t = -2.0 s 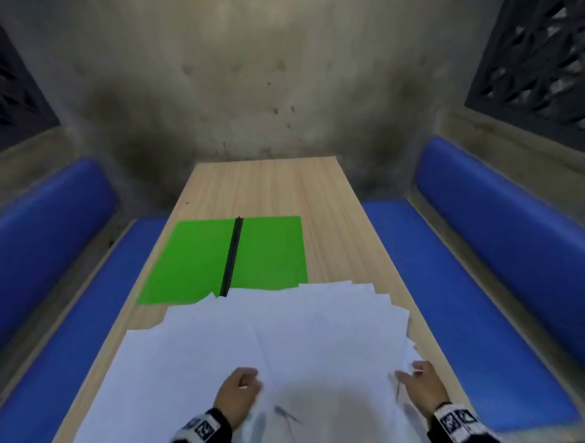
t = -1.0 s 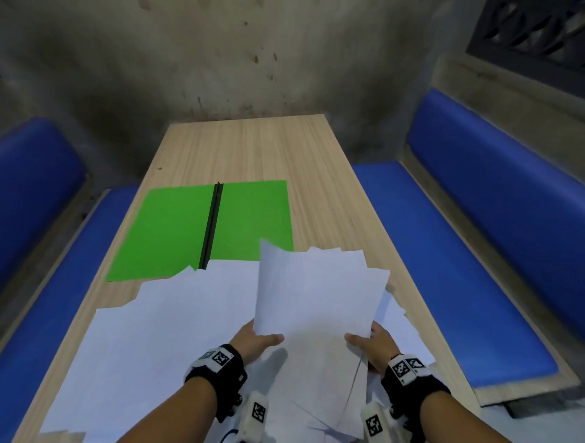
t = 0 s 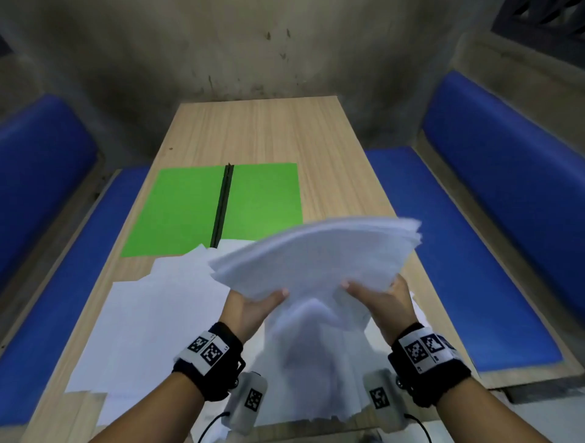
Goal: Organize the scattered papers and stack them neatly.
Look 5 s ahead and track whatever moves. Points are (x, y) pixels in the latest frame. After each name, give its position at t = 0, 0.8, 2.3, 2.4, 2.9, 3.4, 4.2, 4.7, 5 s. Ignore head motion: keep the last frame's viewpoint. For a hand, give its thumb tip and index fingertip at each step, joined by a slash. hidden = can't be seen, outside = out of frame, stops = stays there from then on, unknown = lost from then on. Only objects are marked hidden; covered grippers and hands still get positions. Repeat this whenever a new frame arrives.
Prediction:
stack of white papers: (318, 269) (336, 306) (326, 306) (327, 306) (324, 309) (319, 315) (330, 279) (319, 275) (319, 275)
fanned bunch of white sheets: hidden (216, 307) (206, 316) (206, 316) (188, 293) (166, 254) (225, 293) (246, 301) (241, 296)
left hand: (282, 292)/(278, 274) (241, 329)/(204, 312) (191, 346)/(162, 369) (198, 339)/(158, 367) (166, 326)/(159, 319) (127, 276)/(124, 279) (213, 323)/(205, 328) (208, 315)/(196, 324) (208, 311)/(189, 334)
right hand: (346, 285)/(351, 270) (365, 317)/(373, 310) (362, 319)/(365, 314) (362, 319)/(365, 314) (360, 319)/(366, 313) (359, 320)/(363, 312) (363, 282)/(358, 287) (351, 284)/(354, 284) (347, 279)/(350, 287)

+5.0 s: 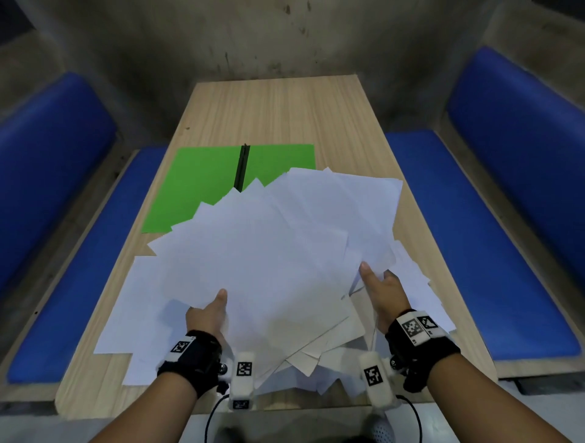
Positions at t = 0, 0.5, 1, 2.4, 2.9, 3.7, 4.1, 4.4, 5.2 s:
stack of white papers: (334, 256) (320, 269) (294, 277) (319, 245) (321, 228) (324, 228) (329, 221) (347, 272) (344, 281)
fanned bunch of white sheets: (256, 274) (248, 264) hidden hidden hidden hidden hidden hidden hidden
left hand: (224, 286)/(206, 308) (203, 264)/(194, 264) (227, 250)/(218, 240) (279, 242)/(276, 231) (270, 234)/(260, 215) (280, 234)/(251, 210) (279, 258)/(270, 243) (251, 314)/(215, 297) (261, 311)/(251, 303)
right hand: (363, 261)/(365, 269) (369, 252)/(383, 263) (364, 259)/(375, 266) (346, 228)/(388, 201) (376, 233)/(376, 216) (355, 246)/(371, 224) (370, 252)/(375, 235) (383, 290)/(385, 274) (382, 299)/(382, 287)

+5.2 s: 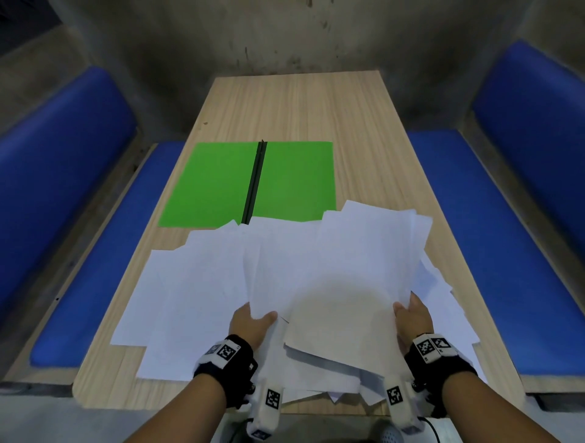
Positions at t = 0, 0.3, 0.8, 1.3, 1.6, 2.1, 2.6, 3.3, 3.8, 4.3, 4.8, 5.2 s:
stack of white papers: (361, 285) (364, 281) (365, 282) (364, 284) (364, 287) (345, 299) (327, 302) (347, 264) (340, 275) (350, 283) stops
bunch of white sheets: (283, 288) (282, 292) (276, 289) (227, 236) (199, 206) hidden hidden hidden hidden hidden hidden hidden
bunch of white sheets: hidden hidden hidden hidden hidden hidden hidden hidden (224, 282) (224, 282) (240, 289) (230, 287)
left hand: (275, 312)/(265, 303) (253, 294)/(251, 303) (252, 303)/(254, 298) (178, 253)/(182, 242) (162, 240)/(160, 229) (287, 322)/(289, 320) (258, 301)/(263, 295) (294, 265)/(288, 250) (255, 272)/(240, 269) (244, 303)/(218, 285) (226, 304)/(212, 315) (210, 305)/(203, 317)
right hand: (400, 306)/(401, 292) (400, 306)/(408, 293) (399, 306)/(406, 294) (401, 307)/(408, 294) (398, 305)/(400, 296) (386, 282)/(377, 299) (365, 303)/(373, 296) (389, 261)/(380, 254) (373, 294)/(370, 278) (379, 307)/(381, 295) stops

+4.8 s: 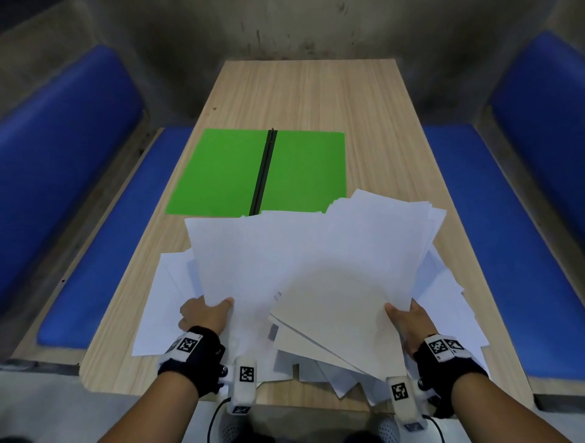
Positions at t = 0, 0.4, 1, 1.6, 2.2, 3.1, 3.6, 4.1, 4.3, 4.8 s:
bunch of white sheets: (251, 283) (241, 280) (238, 279) (230, 289) (198, 240) (173, 200) (262, 280) (280, 271) (262, 237) (305, 258)
left hand: (233, 296)/(219, 306) (217, 295)/(210, 307) (235, 287)/(196, 292) (204, 301)/(202, 295) (151, 256)/(152, 247) (169, 234)/(166, 227) (230, 268)/(219, 267) (236, 267)/(234, 262) (213, 236)/(216, 230) (254, 254)/(257, 245)

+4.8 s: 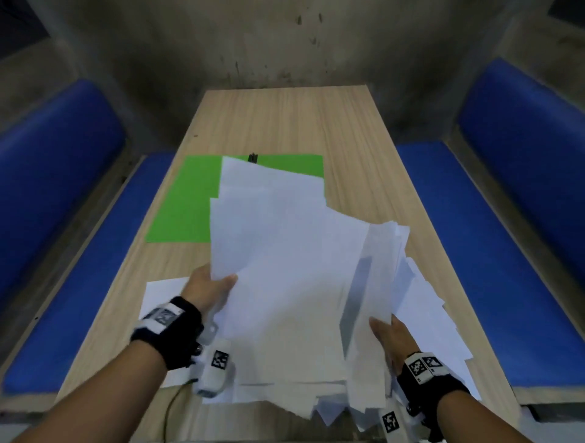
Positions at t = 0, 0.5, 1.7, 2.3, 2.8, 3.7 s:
stack of white papers: (343, 306) (327, 314) (314, 245) (318, 271) (324, 268) (371, 296)
few white sheets: (169, 297) (169, 297) (169, 297) (169, 297) (169, 297) (234, 328)
left hand: (235, 279)/(237, 270) (276, 297)/(270, 285) (273, 285)/(264, 271) (277, 268)/(264, 240) (275, 273)/(269, 257) (231, 317)/(221, 269)
right hand: (370, 316)/(367, 309) (354, 320)/(355, 294) (370, 273)/(390, 255) (351, 261)/(394, 224) (357, 273)/(395, 237) (400, 320)/(415, 314)

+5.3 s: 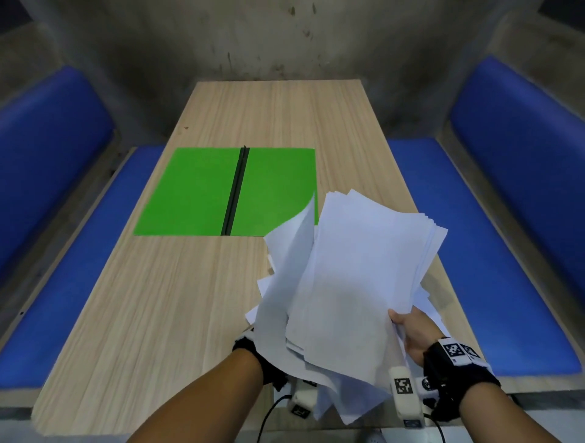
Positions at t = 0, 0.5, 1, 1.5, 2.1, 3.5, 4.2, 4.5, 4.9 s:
stack of white papers: hidden (381, 285) (314, 284) (289, 310) (276, 223) (253, 246) (243, 326) (233, 320) (221, 311)
few white sheets: hidden (266, 301) (231, 303) hidden hidden hidden hidden hidden hidden
loose white sheets: hidden hidden (384, 291) (384, 291) (384, 291) (384, 291) (348, 314) (348, 292) (356, 334)

